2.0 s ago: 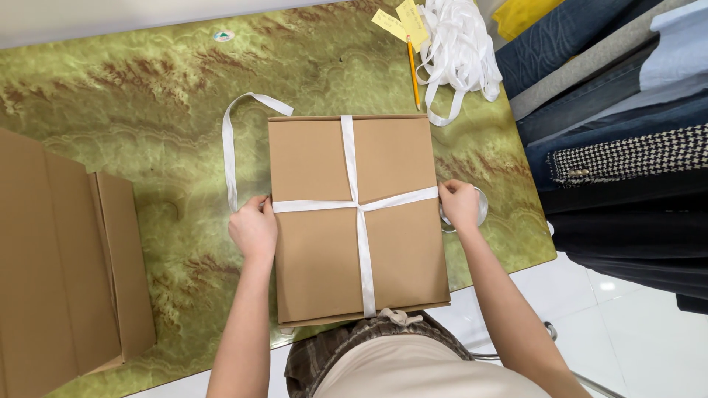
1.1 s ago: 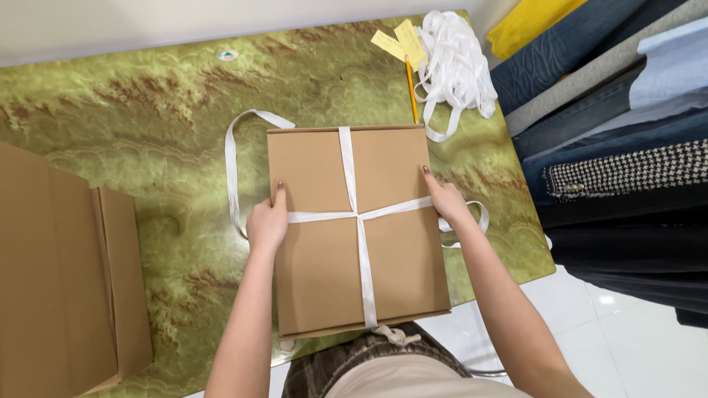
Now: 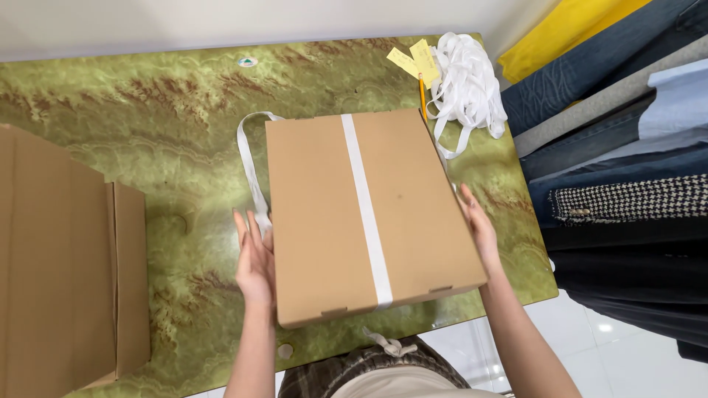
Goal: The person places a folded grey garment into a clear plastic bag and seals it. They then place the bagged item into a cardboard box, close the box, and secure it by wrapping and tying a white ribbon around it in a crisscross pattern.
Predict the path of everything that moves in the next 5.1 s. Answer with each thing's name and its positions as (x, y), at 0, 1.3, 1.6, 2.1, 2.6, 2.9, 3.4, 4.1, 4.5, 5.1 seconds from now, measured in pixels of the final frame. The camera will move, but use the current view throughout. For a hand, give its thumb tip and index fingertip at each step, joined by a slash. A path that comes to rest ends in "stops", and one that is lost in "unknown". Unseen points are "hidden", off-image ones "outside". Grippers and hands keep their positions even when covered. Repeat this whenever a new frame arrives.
flat closed cardboard box: (368, 216) (354, 232) stops
long white ribbon: (366, 210) (355, 223) (356, 221) (357, 222) (353, 224) (351, 226) (333, 233) (349, 240) (349, 210) (357, 210)
left hand: (246, 238)/(235, 215) (160, 156)/(182, 136) (148, 162)/(171, 140) (173, 153)/(194, 134) (190, 148)/(211, 132) (207, 147)/(224, 128) (244, 133)/(257, 117) (438, 166)/(446, 119) (302, 205)/(313, 195) (356, 214)/(359, 223)
right hand: (467, 209)/(463, 187) (443, 177)/(436, 168) (413, 193)/(415, 176) (422, 202)/(414, 178) (417, 161)/(414, 145) (411, 58)/(405, 47) (331, 122)/(322, 102) (339, 181)/(325, 185) (389, 176)/(377, 187) (396, 180)/(389, 179)

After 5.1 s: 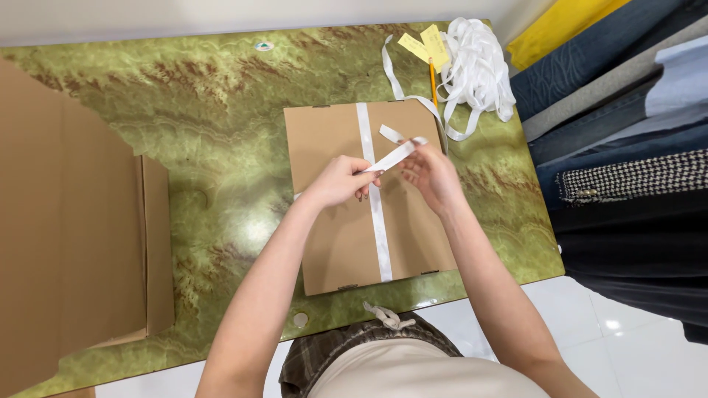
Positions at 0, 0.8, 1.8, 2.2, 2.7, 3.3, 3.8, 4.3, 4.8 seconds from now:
long white ribbon: (376, 174) (370, 174) (369, 174) (359, 184) (359, 196) (364, 204) stops
left hand: (375, 177)/(378, 185) (344, 196)/(347, 209) (336, 198)/(336, 209) (348, 200)/(351, 210) (349, 207)/(351, 216) (336, 216)/(339, 226) (339, 218)/(343, 227) (343, 219)/(343, 227) (345, 219)/(345, 224)
right hand: (413, 145)/(406, 145) (414, 128)/(408, 130) (392, 139)/(385, 144) (360, 165)/(359, 170) (364, 183)/(363, 186) (373, 216)/(380, 209) (367, 216)/(378, 213) (373, 215)/(380, 217) (374, 216)/(381, 218)

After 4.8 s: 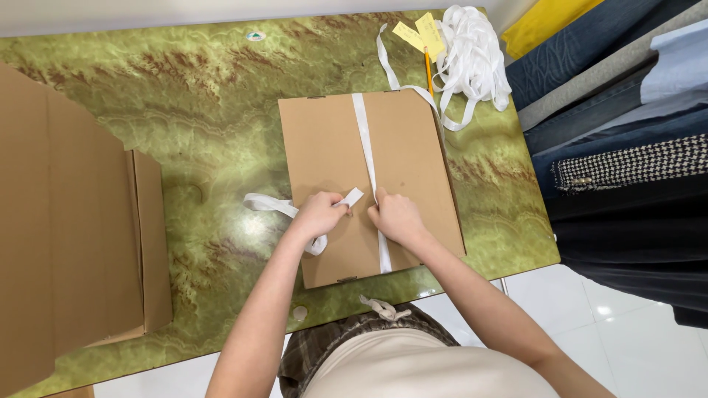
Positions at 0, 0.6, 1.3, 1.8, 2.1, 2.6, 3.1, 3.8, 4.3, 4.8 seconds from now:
long white ribbon: (367, 198) (378, 199) (387, 198) (386, 202) (381, 203) (374, 207) (383, 202) (385, 198) (402, 191) (408, 180)
left hand: (348, 212)/(348, 217) (377, 203)/(384, 205) (387, 199)/(387, 204) (349, 209)/(350, 204) (342, 197)/(342, 194) (386, 199)/(383, 173) (386, 202)/(383, 175) unknown
right hand: (377, 208)/(383, 210) (383, 211)/(384, 208) (409, 189)/(409, 193) (505, 185)/(503, 187) (512, 188)/(511, 190) (511, 190)/(509, 192) (442, 115)/(456, 101) (460, 87)/(457, 91) (487, 65)/(482, 73) (450, 116)/(443, 116)

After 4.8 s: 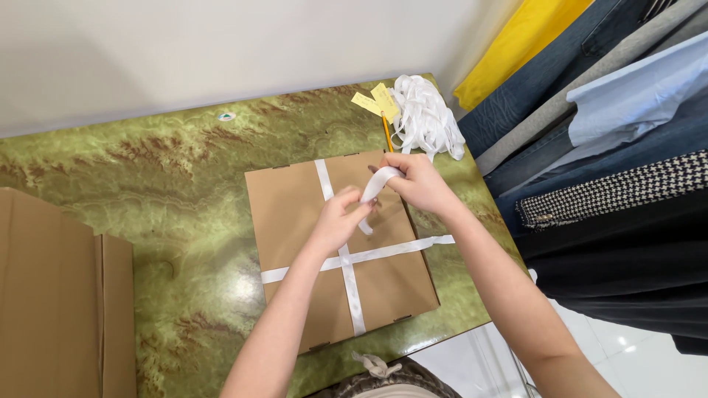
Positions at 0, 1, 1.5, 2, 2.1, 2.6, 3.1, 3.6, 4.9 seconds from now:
long white ribbon: (352, 243) (338, 243) (340, 240) (344, 244) (345, 245) (339, 240) (334, 239) (333, 236) (329, 241)
left hand: (376, 204)/(373, 210) (324, 222)/(328, 233) (334, 217)/(325, 226) (339, 222)/(331, 222) (342, 221)/(336, 224) (329, 218)/(335, 220) (319, 202)/(316, 213) (260, 204)/(263, 204) (192, 206)/(192, 206)
right hand: (389, 178)/(383, 180) (371, 196)/(371, 179) (352, 205)/(354, 210) (365, 203)/(365, 208) (366, 203)/(367, 208) (339, 206)/(333, 209) (330, 197)/(329, 205) (334, 199)/(331, 197) (303, 232)/(305, 197)

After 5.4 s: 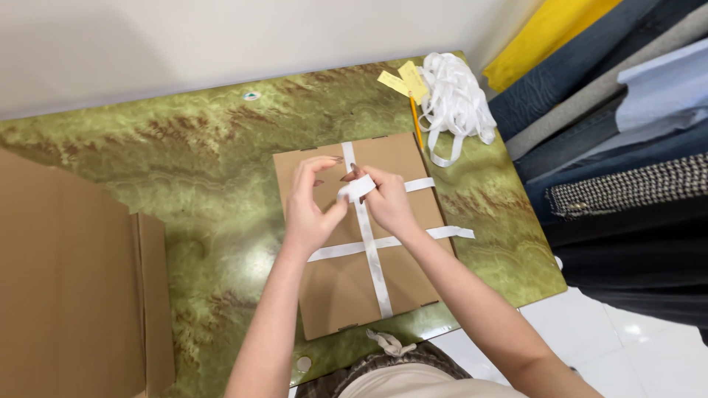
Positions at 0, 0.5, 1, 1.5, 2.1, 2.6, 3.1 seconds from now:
left hand: (349, 198)/(337, 165) (386, 204)/(389, 198) (395, 200)/(396, 212) (388, 201)/(395, 200) (387, 214)/(397, 196) (386, 210)/(383, 215) (405, 211)/(391, 195)
right hand: (354, 175)/(346, 192) (411, 171)/(394, 186) (477, 222)/(472, 239) (458, 223)/(454, 229) (452, 184)/(454, 194) (364, 171)/(377, 185) (408, 158)/(410, 174)

